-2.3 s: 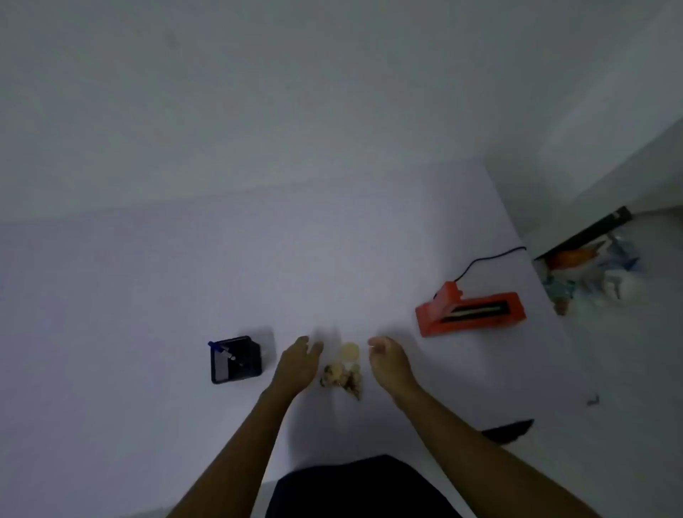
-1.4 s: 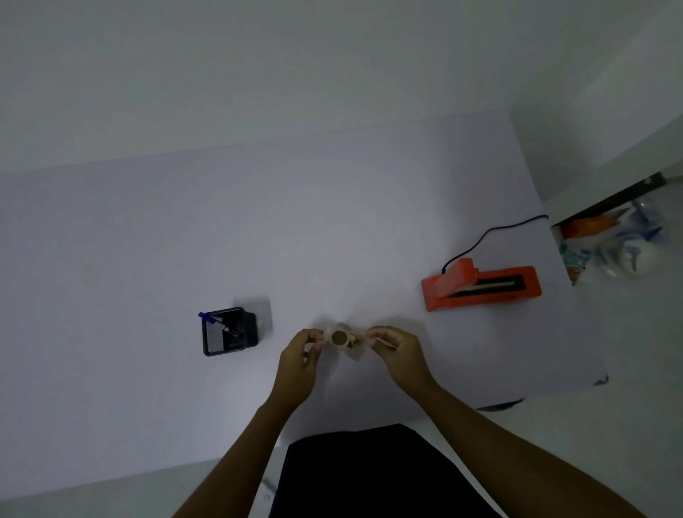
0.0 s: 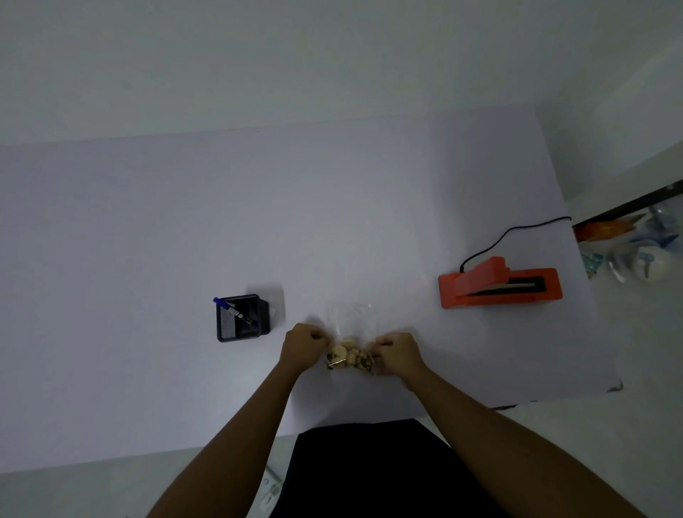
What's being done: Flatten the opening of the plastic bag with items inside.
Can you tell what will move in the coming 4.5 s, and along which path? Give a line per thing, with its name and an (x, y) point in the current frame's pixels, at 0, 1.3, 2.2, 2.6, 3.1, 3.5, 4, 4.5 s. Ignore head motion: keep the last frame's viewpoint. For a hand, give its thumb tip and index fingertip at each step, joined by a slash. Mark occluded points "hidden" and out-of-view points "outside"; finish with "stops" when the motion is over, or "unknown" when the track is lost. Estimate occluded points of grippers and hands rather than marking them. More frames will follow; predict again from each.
clear plastic bag of dried slices: (350, 348) (353, 328) (353, 331) (349, 337) (350, 351) (362, 356) (350, 323) (357, 343)
left hand: (326, 337)/(326, 349) (338, 334)/(341, 325) (334, 346)/(338, 316) (332, 331)/(338, 331) (332, 342)/(332, 349) (341, 356)/(347, 353) (373, 366)/(357, 335) (385, 374)/(363, 326)
right hand: (370, 351)/(369, 353) (373, 330)/(370, 327) (371, 338)/(365, 325) (369, 335)/(365, 333) (363, 349)/(363, 352) (363, 347)/(363, 355) (395, 320)/(388, 337) (365, 303)/(354, 309)

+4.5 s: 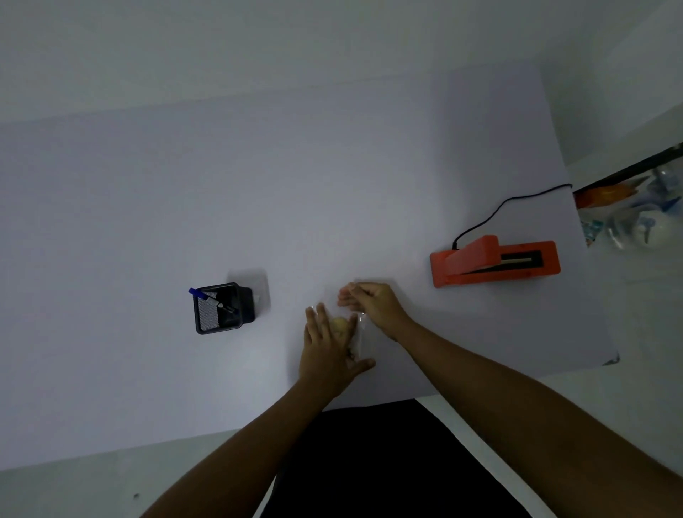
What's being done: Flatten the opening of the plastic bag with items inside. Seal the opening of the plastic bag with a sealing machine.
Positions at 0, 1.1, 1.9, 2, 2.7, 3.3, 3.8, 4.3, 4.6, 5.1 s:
clear plastic bag of dried slices: (346, 328) (345, 328) (337, 339) (338, 343) (395, 339) (511, 339) (522, 315) (513, 307) (508, 309) (506, 310)
orange heat sealer: (494, 263) (494, 263) (494, 263) (494, 263) (494, 263) (494, 263) (494, 263) (494, 263) (494, 263) (516, 265)
left hand: (375, 359)/(351, 310) (371, 381)/(352, 311) (332, 336)/(314, 312) (332, 332)/(321, 310) (384, 328)/(387, 337) (495, 309)/(497, 317) (506, 283)/(503, 293) (502, 285)/(499, 291) (477, 296)/(478, 300) (470, 274)/(475, 255)
right hand: (353, 286)/(342, 292) (372, 269)/(364, 270) (362, 319)/(361, 317) (364, 328)/(363, 324) (420, 344)/(417, 341) (522, 327)/(515, 326) (529, 299)/(520, 302) (519, 292)/(510, 298) (516, 290)/(507, 296) (515, 287)/(506, 294)

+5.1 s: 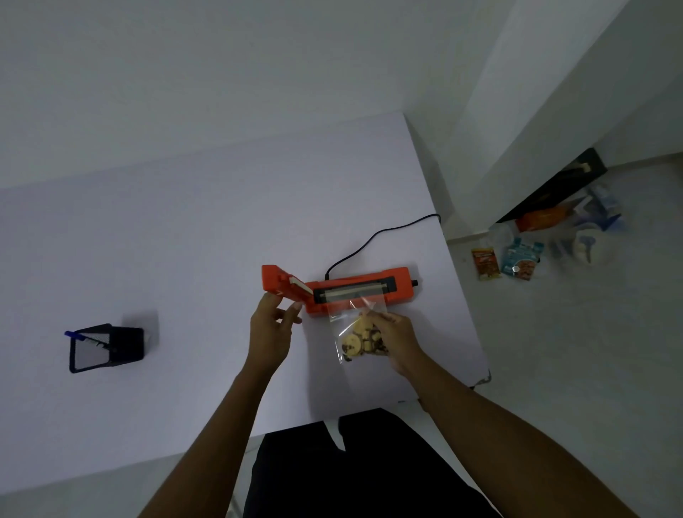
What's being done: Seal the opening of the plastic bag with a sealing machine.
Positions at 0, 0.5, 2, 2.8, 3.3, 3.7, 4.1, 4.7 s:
left hand: (297, 302)/(298, 285) (326, 298)/(322, 278) (344, 295)/(342, 284) (343, 295)/(339, 287) (344, 295)/(340, 286) (343, 295)/(341, 284) (344, 295)/(339, 278) (288, 300)/(292, 284)
right hand: (362, 312)/(363, 320) (362, 314)/(363, 320) (360, 312)/(360, 322) (385, 286)/(366, 312) (387, 287)/(372, 308) (387, 289)/(364, 312) (369, 306)/(357, 318) (370, 307)/(361, 318)

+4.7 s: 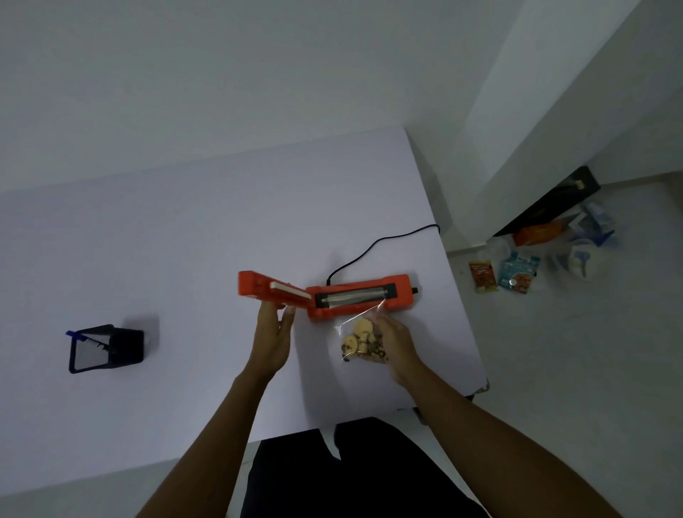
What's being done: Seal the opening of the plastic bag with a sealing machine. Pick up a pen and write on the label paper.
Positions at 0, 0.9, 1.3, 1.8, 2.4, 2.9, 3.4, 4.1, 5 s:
clear plastic bag of dried slices: (361, 335) (332, 346) (258, 380) (190, 366) (154, 378) stops
blue pen: (87, 339) (87, 339) (87, 339) (87, 339) (87, 339) (89, 338) (80, 318) (81, 328) (87, 352)
small blue pen cap: hidden hidden hidden hidden hidden hidden (47, 296) (31, 354) (21, 382)
left hand: (291, 303)/(296, 288) (311, 319)/(324, 322) (237, 356)/(249, 359) (173, 350)/(181, 349) (62, 341)/(64, 346) (62, 368)/(61, 382) (22, 370)/(13, 388) (17, 354)/(29, 378) (25, 373)/(10, 408)
right hand: (371, 313)/(362, 323) (345, 323)/(335, 325) (273, 360)/(269, 360) (213, 355)/(207, 353) (142, 332)/(140, 330) (90, 357)/(83, 347) (52, 316)/(49, 306) (56, 317)/(37, 346) (87, 343)/(69, 359)

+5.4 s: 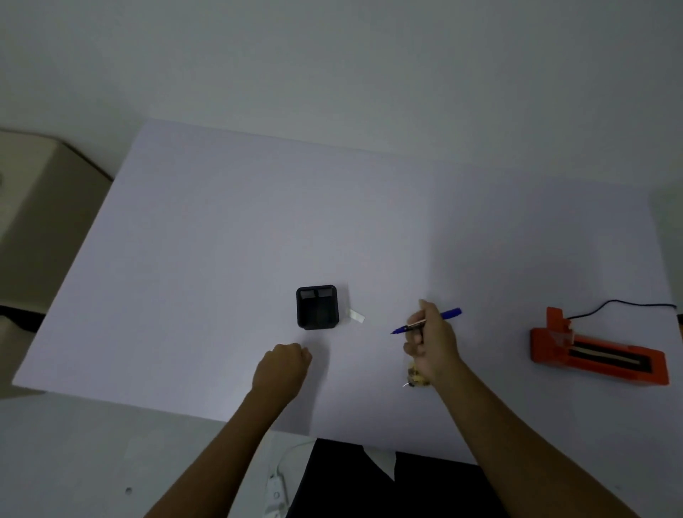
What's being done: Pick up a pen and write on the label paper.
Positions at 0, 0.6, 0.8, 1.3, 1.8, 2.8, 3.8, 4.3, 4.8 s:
blue pen: (426, 321) (424, 346) (424, 345) (425, 343) (423, 345) (374, 313) (365, 322) stops
small blue pen cap: (339, 346) (313, 353) (306, 354) hidden hidden hidden hidden hidden hidden
black mesh pen holder: (317, 307) (317, 307) (317, 307) (319, 290) (313, 288) stops
left hand: (291, 363)/(295, 361) (310, 351)/(300, 359) (316, 348)/(297, 354) (329, 326)/(323, 325) (343, 319)/(352, 303) (344, 327)/(344, 326) (341, 334)/(343, 329) stops
right hand: (418, 305)/(416, 323) (418, 325)/(407, 347) (417, 325)/(405, 347) (419, 323)/(405, 344) (421, 323)/(406, 342) (355, 288)/(352, 311) (353, 302)/(353, 320) stops

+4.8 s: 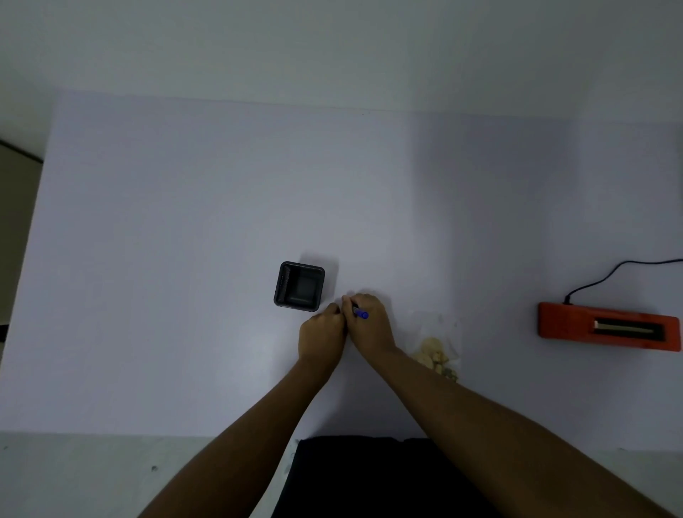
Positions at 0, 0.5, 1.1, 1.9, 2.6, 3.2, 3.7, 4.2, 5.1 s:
left hand: (337, 334)/(338, 331) (339, 321)/(340, 317) (339, 319)/(340, 321) (338, 318)/(340, 316) (338, 318)/(340, 316) (337, 317)/(340, 317) (338, 318)/(340, 322) stops
right hand: (347, 298)/(348, 317) (344, 298)/(349, 318) (351, 305)/(353, 316) (348, 307)/(348, 320) (346, 303)/(348, 320) (349, 304)/(351, 320) (352, 304)/(356, 322) (353, 307)/(355, 327) (356, 305)/(360, 327)

